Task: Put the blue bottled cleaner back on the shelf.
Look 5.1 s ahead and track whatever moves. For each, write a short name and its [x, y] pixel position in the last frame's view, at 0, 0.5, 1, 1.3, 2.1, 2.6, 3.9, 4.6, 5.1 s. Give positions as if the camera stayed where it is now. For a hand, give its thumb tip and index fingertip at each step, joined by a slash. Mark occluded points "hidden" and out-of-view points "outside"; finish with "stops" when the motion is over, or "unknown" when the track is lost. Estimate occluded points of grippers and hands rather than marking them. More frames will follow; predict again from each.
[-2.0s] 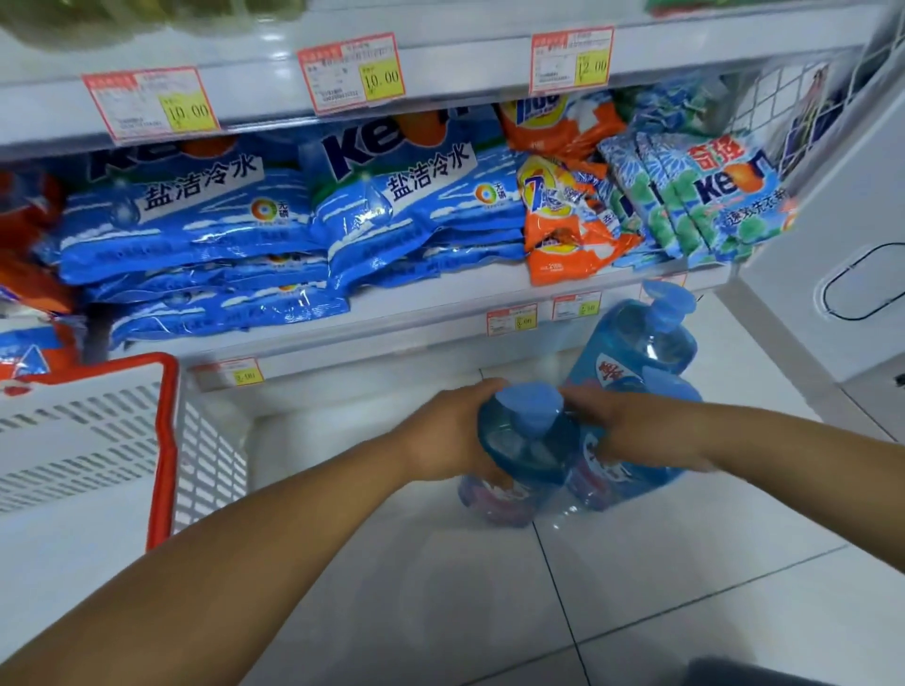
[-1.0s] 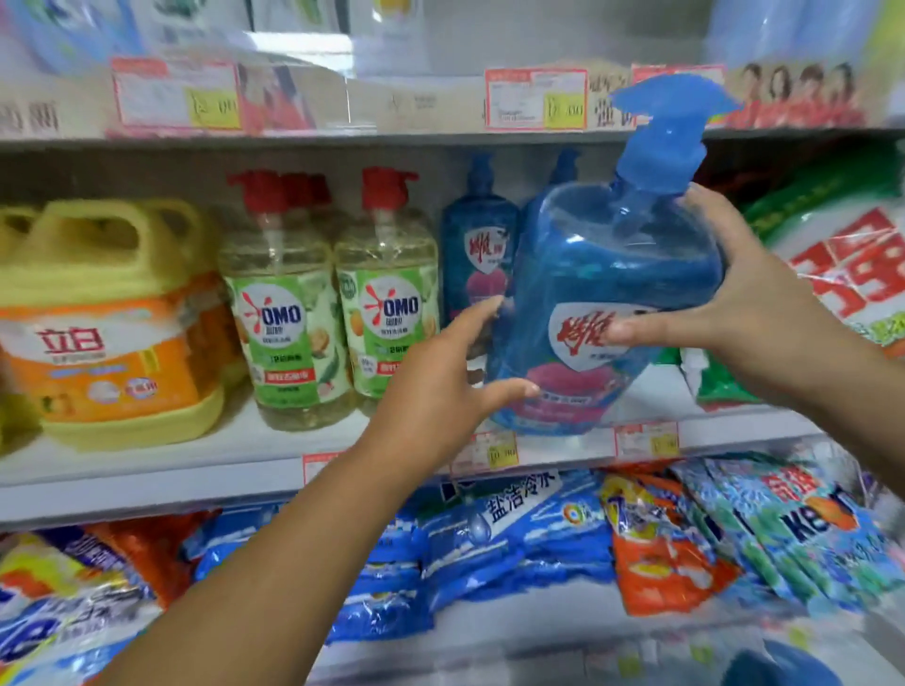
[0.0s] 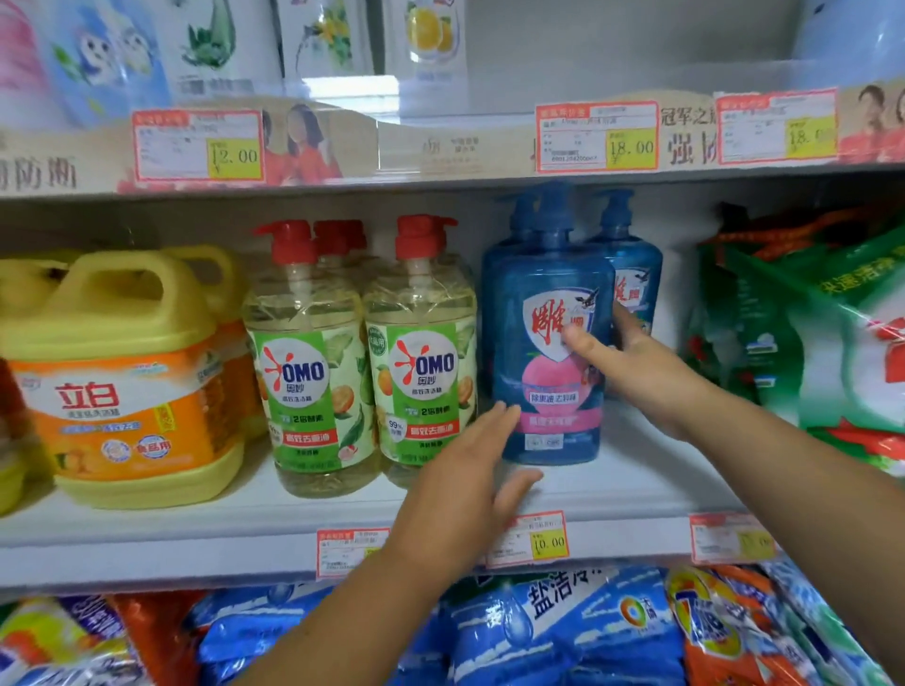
blue pump bottle of detergent: [552, 347] [532, 328] [526, 336] stops
blue pump bottle of detergent: outside outside outside outside outside outside [653, 339] [688, 264] [688, 264]
left hand: [537, 461]/[520, 388] [502, 500]/[487, 498] [521, 546]/[519, 513] outside outside outside/[715, 610] [602, 531]/[579, 461] [592, 525]/[564, 485] outside
right hand: [552, 333]/[572, 296] [528, 359]/[564, 321] [719, 498]/[719, 460] outside outside outside/[789, 605] [645, 389]/[663, 332] [677, 367]/[709, 335] outside

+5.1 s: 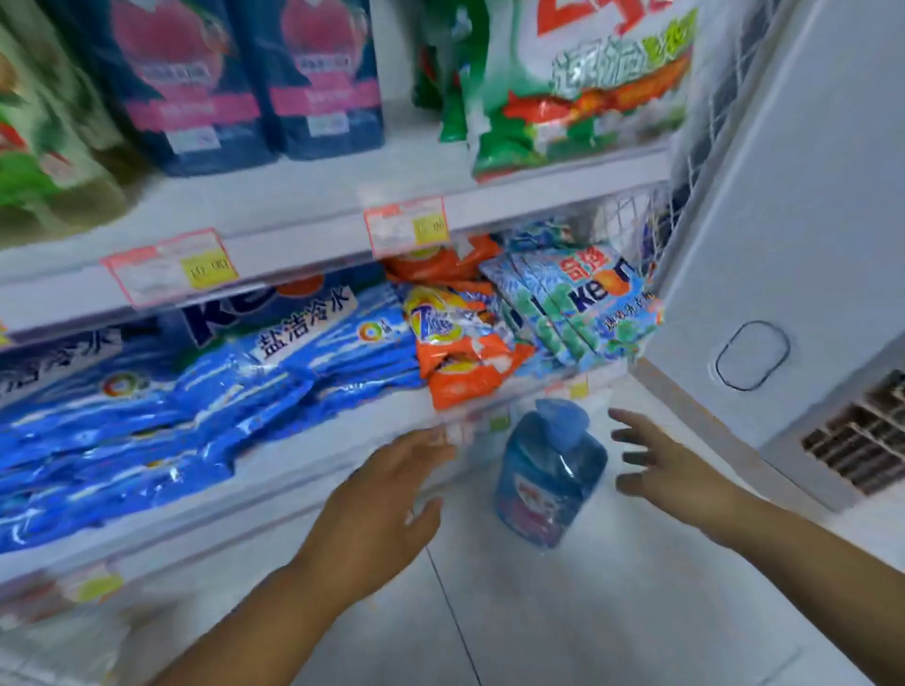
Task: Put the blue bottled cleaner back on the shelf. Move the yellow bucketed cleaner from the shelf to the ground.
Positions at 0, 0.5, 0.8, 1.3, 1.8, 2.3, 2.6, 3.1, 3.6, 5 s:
blue pump bottle of detergent: [549, 478] [536, 489] [472, 476] [332, 117] outside outside [230, 9] [249, 14] hidden hidden
left hand: [440, 501]/[456, 446] [452, 543]/[434, 458] [468, 582]/[443, 450] [321, 326]/[230, 137] [269, 147]/outside [261, 141]/outside [263, 129]/[158, 23] [220, 157]/[122, 22] outside unknown
right hand: [610, 489]/[598, 417] [518, 500]/[540, 430] [481, 467]/[479, 382] [326, 237]/[326, 95] [228, 36]/outside [203, 23]/outside outside [254, 42]/outside outside unknown

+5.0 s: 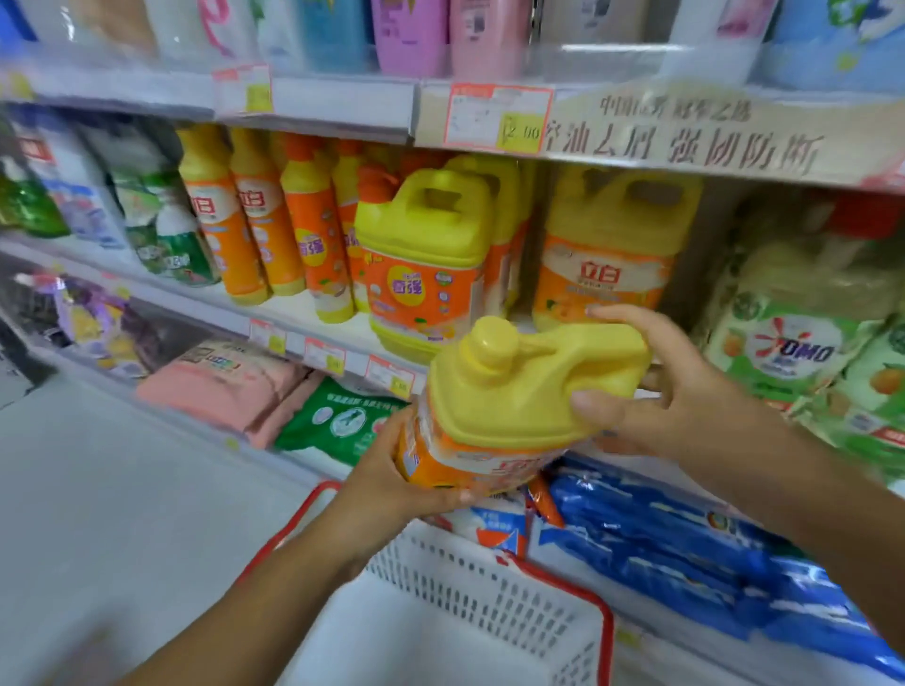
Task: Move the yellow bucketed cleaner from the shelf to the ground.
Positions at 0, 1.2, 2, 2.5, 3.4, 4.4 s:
yellow detergent jug with yellow pump: [509, 407] [415, 528] [307, 479] [241, 496] [254, 501] [254, 501]
yellow detergent jug with yellow pump: [611, 252] [611, 252] [611, 252] [611, 252] [611, 252] [602, 293]
left hand: [476, 505]/[445, 415] [363, 579]/[370, 501] [246, 525]/[266, 460] [200, 516]/[212, 464] [329, 422]/[344, 387] [537, 409]/[534, 372]
right hand: [593, 392]/[585, 313] [441, 494]/[460, 486] [316, 453]/[326, 437] [239, 474]/[257, 463] [406, 401]/[408, 395] [572, 324]/[656, 253]

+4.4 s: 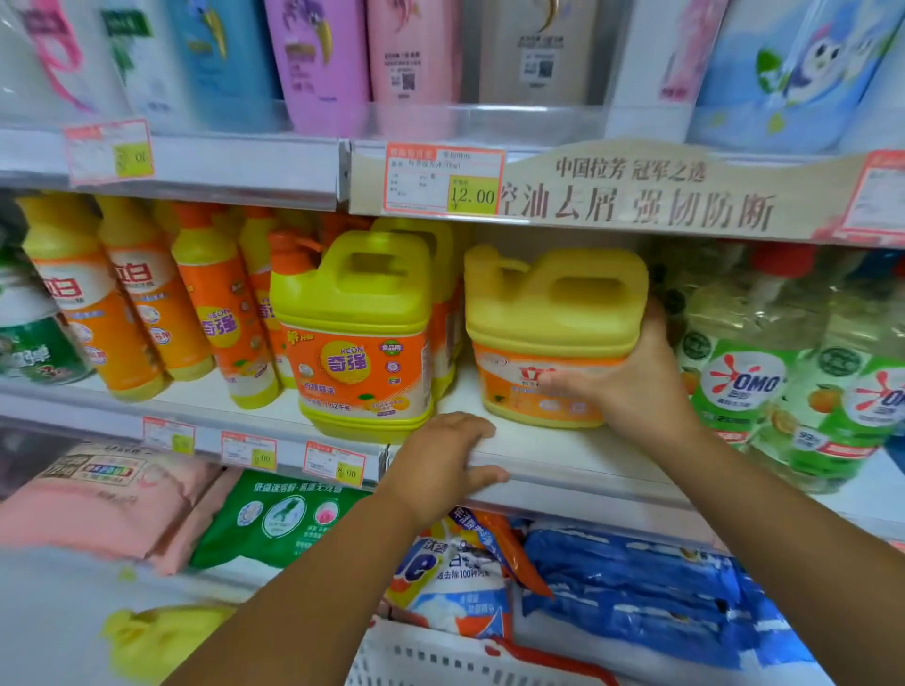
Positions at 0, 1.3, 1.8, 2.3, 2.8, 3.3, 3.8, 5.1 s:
yellow detergent jug with yellow pump: [163, 639] [163, 639] [163, 639] [163, 639] [163, 639] [163, 639] [163, 639] [186, 659]
yellow detergent jug with yellow pump: [554, 339] [487, 633] [488, 679] [512, 646] [603, 442] [568, 360] [544, 321] hidden
left hand: [508, 472]/[496, 429] outside/[391, 554] outside/[383, 557] outside/[424, 580] [519, 538]/[491, 449] [521, 419]/[504, 372] [503, 432]/[482, 370] outside/[129, 613]
right hand: [536, 380]/[603, 297] [612, 554]/[585, 492] [626, 625]/[596, 530] [600, 562]/[593, 474] [596, 542]/[592, 396] [565, 404]/[620, 327] [537, 365]/[581, 312] [178, 640]/[206, 607]

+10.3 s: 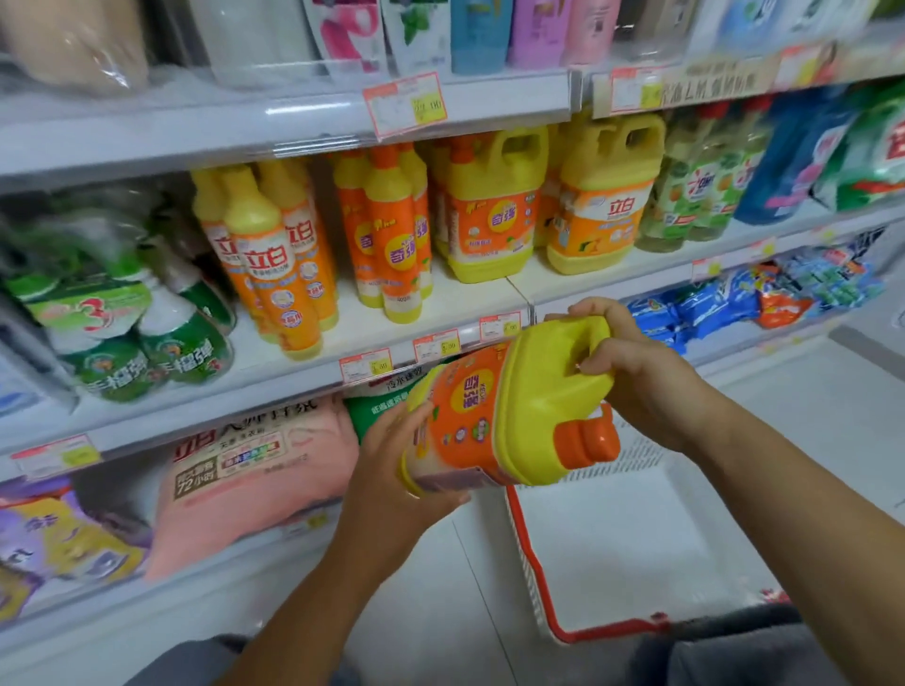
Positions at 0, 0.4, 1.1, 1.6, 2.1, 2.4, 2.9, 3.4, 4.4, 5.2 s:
yellow detergent jug with orange pump: [502, 410] [483, 417] [442, 508] [442, 520] [437, 513] [437, 513] [437, 513] [437, 513] hidden hidden
yellow detergent jug with orange pump: [492, 208] [492, 208] [492, 208] [492, 208] [492, 208] [495, 207] [501, 219] [520, 350] [480, 431] [449, 512]
left hand: [472, 500]/[434, 403] [463, 504]/[432, 422] [432, 523]/[416, 488] [419, 536]/[414, 507] [440, 343]/[426, 305] [440, 344]/[427, 318] [441, 335]/[427, 316] [521, 435]/[496, 394] [469, 520]/[436, 431] [440, 566]/[418, 511]
right hand: [585, 372]/[567, 316] [553, 361]/[540, 325] [462, 481]/[470, 468] [464, 496]/[461, 483] [518, 263]/[532, 236] [488, 234]/[525, 188] [500, 244]/[524, 207] [540, 391]/[540, 332] [552, 392]/[519, 342] [467, 490]/[493, 483]

